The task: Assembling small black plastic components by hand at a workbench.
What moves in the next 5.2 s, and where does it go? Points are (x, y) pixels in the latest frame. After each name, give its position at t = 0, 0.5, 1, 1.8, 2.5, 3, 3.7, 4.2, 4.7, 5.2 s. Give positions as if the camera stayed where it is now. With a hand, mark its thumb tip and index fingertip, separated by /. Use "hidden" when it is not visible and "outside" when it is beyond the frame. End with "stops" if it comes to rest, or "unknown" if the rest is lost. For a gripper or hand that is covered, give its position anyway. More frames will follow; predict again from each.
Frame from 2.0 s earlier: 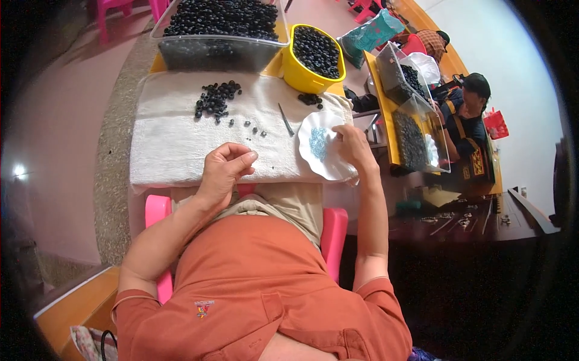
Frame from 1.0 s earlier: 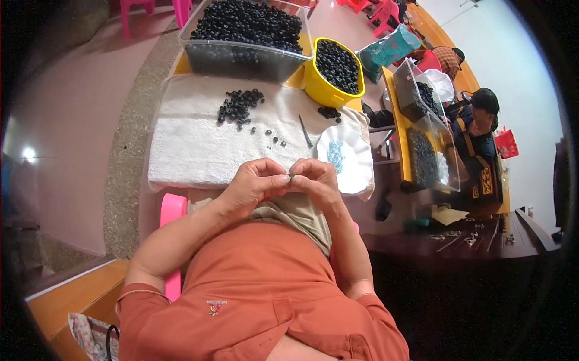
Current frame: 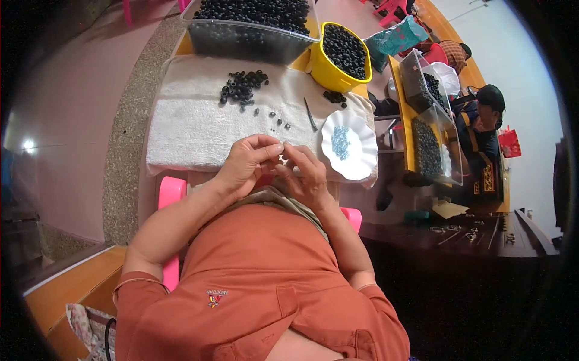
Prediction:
small black plastic housing: (281, 147) (265, 123) (264, 122) (264, 124) (266, 125) (267, 126) (268, 129) (270, 128) (270, 130) (274, 134)
small dark plastic cap: (279, 121) (279, 121) (279, 121) (281, 121) (290, 121) (291, 121) (293, 121) (287, 125) (288, 127) (277, 134)
left hand: (278, 147)/(279, 145) (258, 122)/(258, 119) (257, 121)/(256, 118) (257, 122)/(257, 119) (260, 124)/(258, 122) (262, 126)/(260, 124) (263, 128)/(262, 125) (263, 127)/(263, 125) (262, 129)/(261, 128) (269, 135)/(268, 132)
right hand: (282, 166)/(286, 147) (294, 128)/(293, 124) (292, 128)/(289, 123) (288, 124)/(286, 118) (293, 126)/(292, 118) (295, 126)/(293, 120) (298, 125)/(293, 120) (292, 134)/(293, 129) (288, 137)/(286, 129) (280, 144)/(278, 136)

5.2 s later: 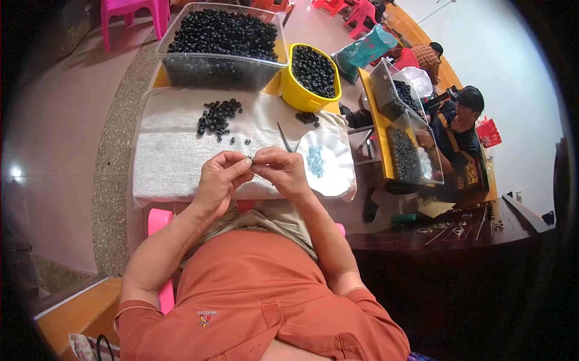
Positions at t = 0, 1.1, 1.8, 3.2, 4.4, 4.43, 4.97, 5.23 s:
small black plastic housing: (250, 161) (242, 161) (246, 162) (260, 166) (253, 165) (253, 165) (254, 170) (252, 163)
left hand: (245, 162)/(244, 159) (237, 161)/(234, 156) (241, 163)/(239, 158) (256, 170)/(256, 165) (249, 165)/(248, 164) stops

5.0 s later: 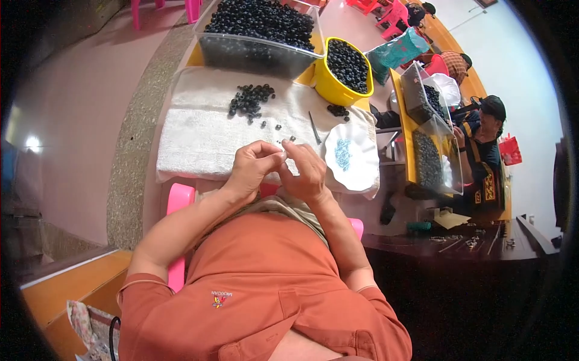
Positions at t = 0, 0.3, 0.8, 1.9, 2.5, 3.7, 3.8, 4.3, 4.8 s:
small black plastic housing: hidden hidden hidden hidden (247, 110) (270, 137) (271, 138) (275, 142) (277, 144)
left hand: (281, 155)/(280, 155) (279, 152)/(278, 150) (279, 150)/(277, 149) (278, 150)/(278, 149) (276, 147)/(277, 146) (265, 139)/(266, 136) (266, 140)/(267, 136) (270, 142)/(272, 141) (273, 144)/(271, 143)
right hand: (284, 158)/(286, 141) (282, 157)/(286, 143) (342, 89)/(348, 84) (254, 116)/(251, 102) (249, 118)/(249, 107) (269, 145)/(268, 134) (271, 147)/(269, 135) (273, 151)/(271, 138) (274, 153)/(273, 141)

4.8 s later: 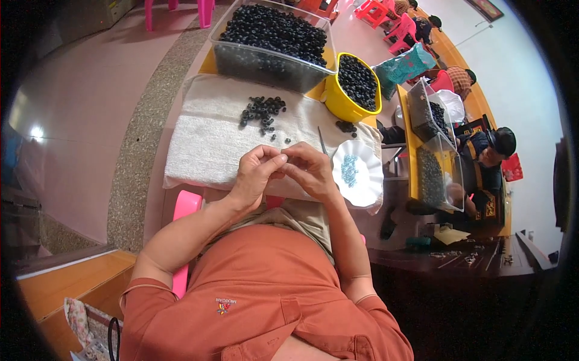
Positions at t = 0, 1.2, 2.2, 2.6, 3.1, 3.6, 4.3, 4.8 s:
small black plastic housing: (286, 157) (290, 164) (290, 166) (291, 167) stops
left hand: (282, 157)/(280, 156) (284, 162)/(283, 160) (286, 165)/(285, 162) (287, 166)/(285, 163) (287, 167)/(285, 165) stops
right hand: (283, 166)/(282, 154) (289, 169)/(294, 150) (360, 173)/(356, 166) (360, 173)/(358, 166) (363, 175)/(360, 167) (352, 186)/(353, 180) (352, 186)/(356, 182) (357, 181)/(358, 177)

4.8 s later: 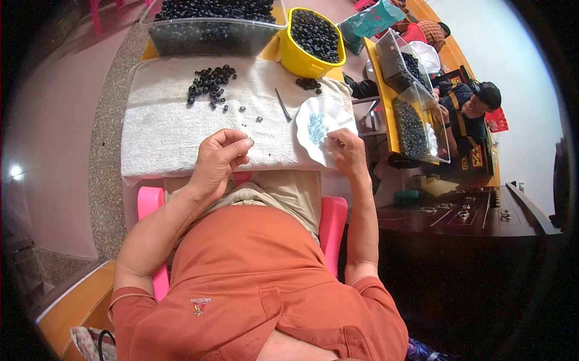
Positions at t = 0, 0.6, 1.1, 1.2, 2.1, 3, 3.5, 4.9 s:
tiny light blue insert: hidden hidden hidden hidden (313, 138) (323, 131) (315, 138) (259, 143)
right hand: (330, 141)/(330, 137) (321, 143)/(321, 142) (322, 142)/(322, 141) (322, 141)/(321, 139) (321, 141)/(319, 141) (326, 134)/(326, 131) (316, 137)/(316, 137) (261, 155)/(260, 141)

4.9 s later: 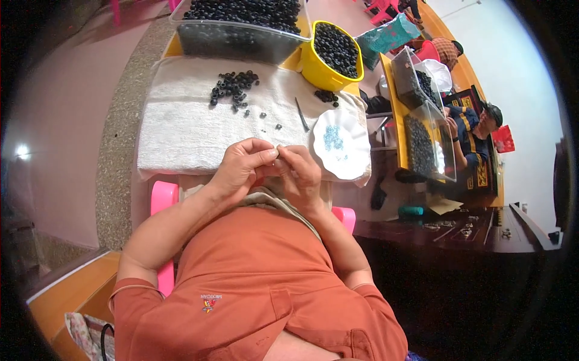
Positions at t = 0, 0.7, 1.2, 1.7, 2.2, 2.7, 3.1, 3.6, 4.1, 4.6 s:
small black plastic housing: (276, 152) (266, 138) (268, 138) (266, 138) (269, 141) (276, 147) (279, 151) (282, 156) (280, 157) (269, 141)
small dark plastic cap: (247, 113) (247, 113) (247, 111) (266, 116) (282, 134) (281, 143) (280, 149) (282, 155) (280, 155) hidden
left hand: (272, 151)/(274, 149) (261, 137)/(261, 133) (264, 139)/(262, 134) (263, 139)/(261, 136) (265, 142)/(263, 138) (271, 148)/(269, 144) (274, 154)/(273, 149) (277, 157)/(274, 151) (276, 158)/(272, 149) (264, 141)/(261, 137)
right hand: (279, 161)/(279, 147) (256, 120)/(253, 111) (255, 115)/(254, 110) (275, 118)/(271, 115) (287, 136)/(283, 133) (290, 140)/(287, 138) (286, 147)/(282, 144) (289, 155)/(284, 149) (286, 156)/(281, 154) (272, 152)/(270, 133)

